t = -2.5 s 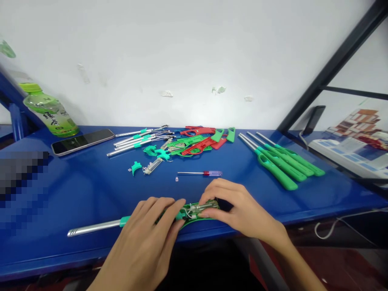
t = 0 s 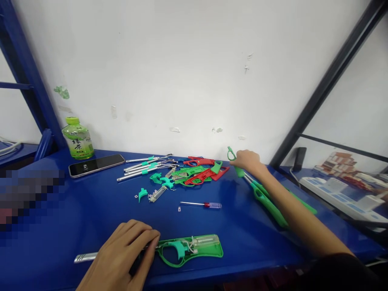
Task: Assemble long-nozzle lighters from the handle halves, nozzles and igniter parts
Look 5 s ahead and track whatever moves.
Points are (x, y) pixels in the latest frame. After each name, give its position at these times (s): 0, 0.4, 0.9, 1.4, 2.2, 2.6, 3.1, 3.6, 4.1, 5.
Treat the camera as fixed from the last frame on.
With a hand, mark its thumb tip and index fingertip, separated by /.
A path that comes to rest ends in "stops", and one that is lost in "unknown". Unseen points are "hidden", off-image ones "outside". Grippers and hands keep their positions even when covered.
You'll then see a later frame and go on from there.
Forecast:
green long-nozzle lighter: (164, 247) (163, 248) (158, 249) (162, 251) (161, 250) (161, 248) (164, 243) (163, 247) (165, 249) (177, 260)
green handle half cover: hidden (217, 178) (194, 248) (189, 248) (191, 244) (191, 241) (190, 237) (191, 240) (190, 242) (197, 252)
left hand: (155, 241)/(161, 236) (154, 240)/(160, 231) (149, 242)/(159, 224) (155, 248)/(169, 236) (135, 253)/(166, 240) (133, 256)/(163, 239) (145, 254)/(168, 234) (156, 248)/(168, 243) (155, 249)/(168, 244) (168, 263)/(179, 253)

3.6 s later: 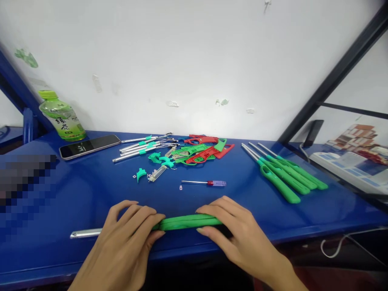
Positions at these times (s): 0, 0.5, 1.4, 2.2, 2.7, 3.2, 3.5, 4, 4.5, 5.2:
green long-nozzle lighter: (164, 224) (165, 226) (179, 236) (170, 223) (168, 219) (166, 218) (166, 218) (166, 217) (163, 218) (161, 215)
green handle half cover: (192, 219) (191, 221) (197, 232) (200, 216) (198, 217) (195, 215) (195, 215) (197, 215) (195, 216) (192, 214)
left hand: (156, 225)/(168, 220) (155, 226)/(169, 221) (170, 238)/(181, 229) (154, 227)/(171, 212) (152, 221)/(165, 208) (150, 219)/(163, 206) (150, 220)/(164, 207) (156, 225)/(167, 211) (149, 227)/(164, 208) (149, 219)/(161, 207)
right hand: (202, 227)/(196, 217) (207, 230)/(198, 218) (203, 239)/(198, 228) (207, 226)/(207, 212) (212, 236)/(210, 213) (216, 233)/(211, 213) (216, 227)/(210, 213) (214, 203)/(210, 206) (200, 226)/(200, 209) (202, 229)/(203, 211)

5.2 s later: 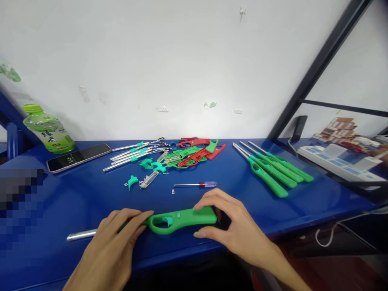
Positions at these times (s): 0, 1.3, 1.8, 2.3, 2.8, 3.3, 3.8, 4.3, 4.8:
green long-nozzle lighter: (153, 221) (159, 224) (164, 230) (164, 240) (166, 242) (159, 223) (158, 223) stops
green handle half cover: (184, 217) (187, 219) (196, 225) (195, 231) (200, 235) (188, 220) stops
small screwdriver with red and purple handle: (199, 184) (199, 184) (199, 184) (199, 184) (199, 184) (199, 184) (199, 184) (204, 184) (210, 181)
left hand: (141, 227)/(154, 213) (150, 235)/(155, 207) (142, 240)/(155, 222) (125, 260)/(159, 234) (131, 261)/(161, 235) (147, 228)/(156, 213) (139, 216)/(151, 202) (170, 173)/(167, 164) (170, 176)/(167, 166)
right hand: (194, 231)/(194, 213) (197, 226)/(188, 215) (201, 230)/(190, 218) (201, 237)/(191, 224) (205, 237)/(191, 225) (197, 229)/(182, 218) (211, 204)/(201, 202) (209, 187)/(202, 186) (215, 183)/(208, 179)

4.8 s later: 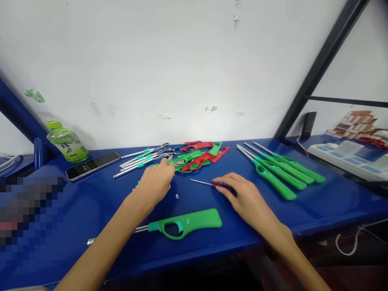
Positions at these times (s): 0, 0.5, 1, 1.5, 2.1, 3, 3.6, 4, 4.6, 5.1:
green long-nozzle lighter: (161, 226) (164, 230) (160, 211) (174, 219) stops
green handle half cover: (192, 221) (193, 221) (186, 213) hidden hidden hidden hidden hidden hidden hidden
small screwdriver with red and purple handle: (214, 184) (212, 186) (212, 186) (215, 186) (226, 183) (222, 190) (224, 189) stops
tiny screw: hidden hidden hidden hidden (182, 190) (186, 195) (188, 198) stops
left hand: (175, 180)/(172, 171) (144, 170)/(150, 171) (142, 175)/(151, 179) (179, 191)/(183, 196) (184, 191)/(182, 194) (187, 193)/(184, 196) (190, 196)/(188, 203) stops
right hand: (218, 187)/(212, 183) (204, 222)/(201, 215) (200, 216)/(189, 205) (224, 190)/(221, 181) (240, 180)/(236, 178) (235, 185)/(232, 184) (238, 184)/(235, 182) (241, 185)/(239, 186) (244, 188)/(241, 188) (244, 188)/(241, 189)

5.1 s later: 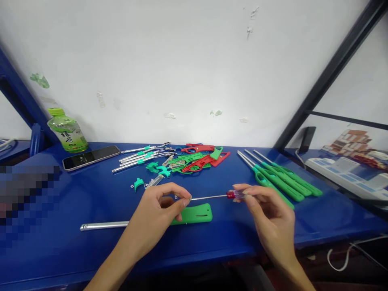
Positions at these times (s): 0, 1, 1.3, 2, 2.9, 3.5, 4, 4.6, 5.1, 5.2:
green long-nozzle lighter: (173, 220) (173, 220) (173, 220) (152, 220) (151, 222) (149, 223) (145, 218) (147, 216) stops
small screwdriver with red and purple handle: (227, 195) (229, 196) (233, 196) (229, 198) (221, 192) (216, 190) (211, 192) (216, 191) stops
tiny screw: (192, 199) (193, 201) (198, 203) hidden hidden hidden hidden hidden hidden hidden
left hand: (193, 197)/(190, 203) (195, 199)/(192, 205) (199, 201)/(197, 208) (207, 209)/(218, 201) (204, 205)/(213, 202) (202, 217)/(210, 205) (199, 204)/(206, 205) (201, 206)/(210, 206) (201, 207)/(210, 209) (201, 208)/(209, 210)
right hand: (246, 194)/(242, 195) (245, 191)/(242, 189) (249, 191)/(247, 186) (237, 195)/(233, 183) (226, 185)/(216, 174) (216, 183)/(208, 172) (205, 179)/(199, 181) (212, 175)/(206, 181) (214, 177)/(209, 187) (215, 178)/(210, 188)

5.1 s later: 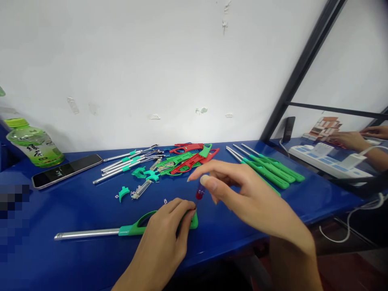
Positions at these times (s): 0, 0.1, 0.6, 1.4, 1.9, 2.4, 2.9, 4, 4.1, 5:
green long-nozzle lighter: (133, 229) (134, 229) (133, 230) (133, 230) (133, 229) (133, 229) (134, 230) (133, 230) (134, 230) (176, 209)
small screwdriver with red and purple handle: (199, 195) (201, 196) (197, 201) (199, 202) (198, 200) (198, 200) (197, 198) (201, 172) (195, 180) (185, 186)
left hand: (190, 209)/(200, 210) (190, 210)/(200, 211) (190, 211)/(199, 215) (191, 211)/(202, 211) (191, 212)/(201, 214) (192, 212)/(202, 214) (191, 212)/(200, 213) (187, 214)/(198, 214) (188, 215)/(197, 218) (235, 266)/(251, 254)
right hand: (196, 178)/(193, 189) (197, 180)/(194, 190) (195, 186)/(190, 193) (190, 191)/(208, 192) (188, 192)/(204, 187) (184, 197)/(203, 189) (181, 194)/(200, 185) (201, 168)/(210, 168) (200, 178)/(203, 173) (181, 217)/(188, 220)

